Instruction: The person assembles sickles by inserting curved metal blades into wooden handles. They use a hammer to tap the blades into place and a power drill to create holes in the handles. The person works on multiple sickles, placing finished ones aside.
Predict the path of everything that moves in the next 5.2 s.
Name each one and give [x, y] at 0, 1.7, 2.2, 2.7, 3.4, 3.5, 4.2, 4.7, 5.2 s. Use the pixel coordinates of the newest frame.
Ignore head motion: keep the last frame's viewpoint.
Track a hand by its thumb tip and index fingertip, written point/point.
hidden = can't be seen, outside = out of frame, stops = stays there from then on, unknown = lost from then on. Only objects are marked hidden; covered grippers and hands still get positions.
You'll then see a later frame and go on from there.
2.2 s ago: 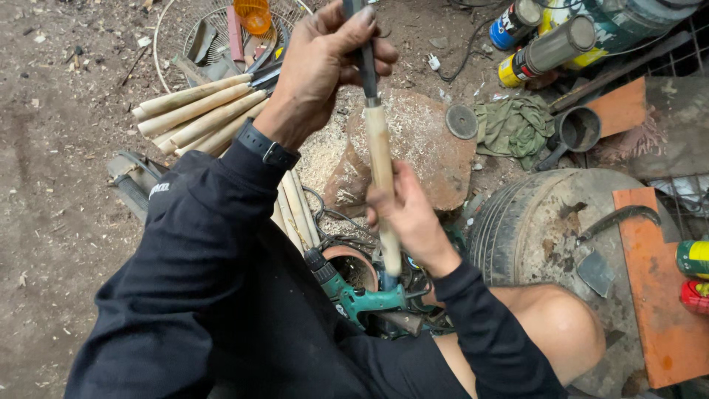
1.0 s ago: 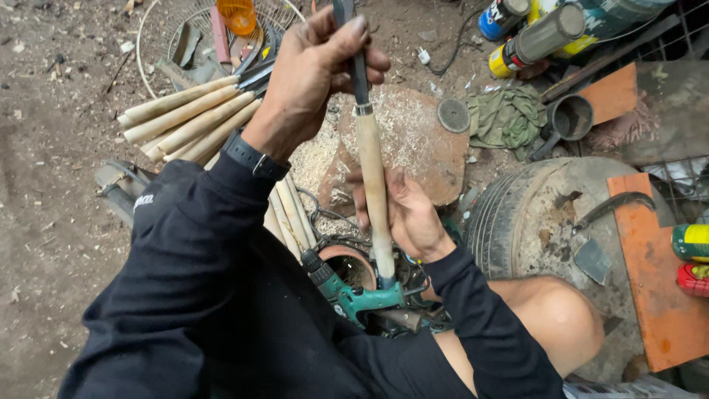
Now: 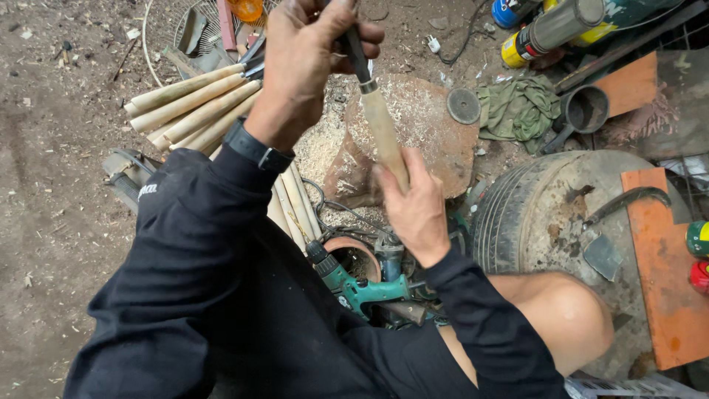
pale wooden sickle handle: [390, 153] [398, 189] [402, 181] [393, 167] [392, 160] [388, 160] [391, 166] [401, 153] [401, 162]
curved metal sickle blade: [350, 31] [393, 63] [373, 25] [351, 1] [363, 11] [361, 12] [368, 18] [353, 12] [393, 21]
right hand: [375, 168]/[383, 168] [412, 165]/[387, 156] [427, 159]/[391, 136] [431, 172]/[389, 128] [366, 178]/[379, 158] [365, 181]/[373, 168] [393, 171]/[382, 162] [386, 168]/[406, 148] [382, 169]/[387, 156]

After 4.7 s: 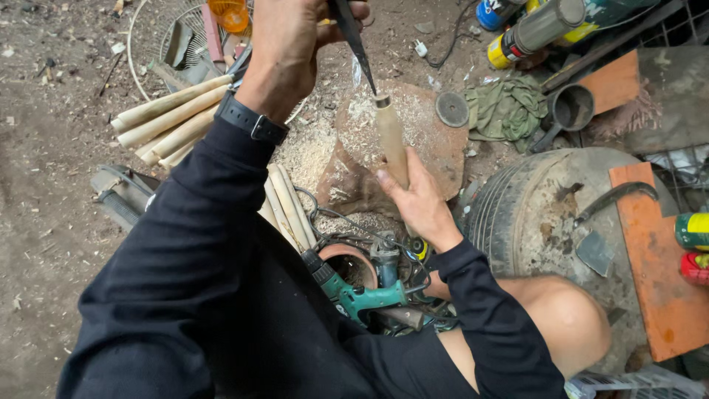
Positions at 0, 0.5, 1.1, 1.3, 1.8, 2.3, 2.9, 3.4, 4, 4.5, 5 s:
pale wooden sickle handle: [395, 158] [399, 168] [425, 154] [457, 145] [417, 127] [375, 136] [366, 135] [392, 123] [416, 121] [392, 153] [380, 154]
curved metal sickle blade: [346, 24] [384, 32] [455, 51] [499, 60] [396, 32] outside outside outside outside outside [359, 10]
left hand: outside [394, 30]/[399, 30] [460, 101]/[468, 86] [488, 113]/[484, 100] [406, 8]/[411, 20] outside outside [347, 24]/[358, 13] [354, 39]/[353, 28] [355, 5]/[385, 41] [349, 18]/[359, 57]
right hand: [382, 175]/[400, 154] [377, 175]/[382, 163] [384, 165]/[393, 165] [404, 150]/[406, 148] [380, 180]/[388, 165] [379, 218]/[370, 211] [377, 219]/[367, 219] [370, 206]/[374, 207] [429, 181]/[380, 209] [354, 191]/[360, 196] [350, 194]/[360, 199]

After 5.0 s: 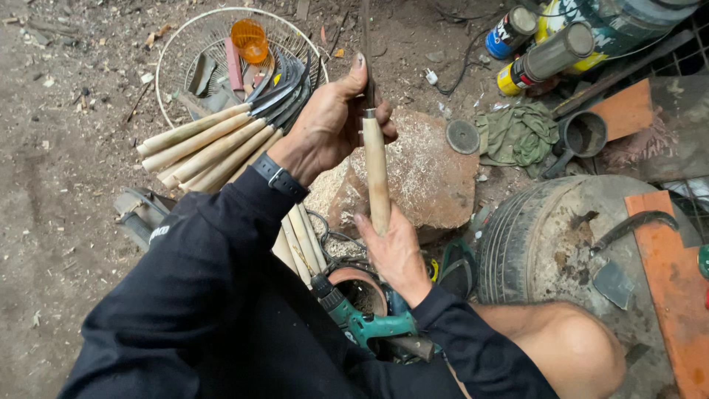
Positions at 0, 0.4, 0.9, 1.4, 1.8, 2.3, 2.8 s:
pale wooden sickle handle: [379, 186] [397, 183] [204, 134] [179, 140] [199, 135] stops
curved metal sickle blade: [367, 47] [378, 90] [250, 79] [245, 83] hidden hidden hidden
teal power drill: [356, 324] [356, 324] [356, 324] [356, 324] [348, 322] [349, 318] [399, 240]
left hand: [358, 54]/[367, 89] [400, 149]/[397, 142] [225, 132]/[218, 121] [202, 137]/[203, 119] [264, 209]/[273, 203] [279, 230]/[283, 214] [277, 235]/[289, 224]
right hand: [356, 217]/[366, 222] [366, 208]/[381, 202] [359, 275]/[363, 243] [364, 281]/[362, 254] [372, 344]/[362, 310] [327, 340]/[344, 293] [388, 238]/[411, 221]

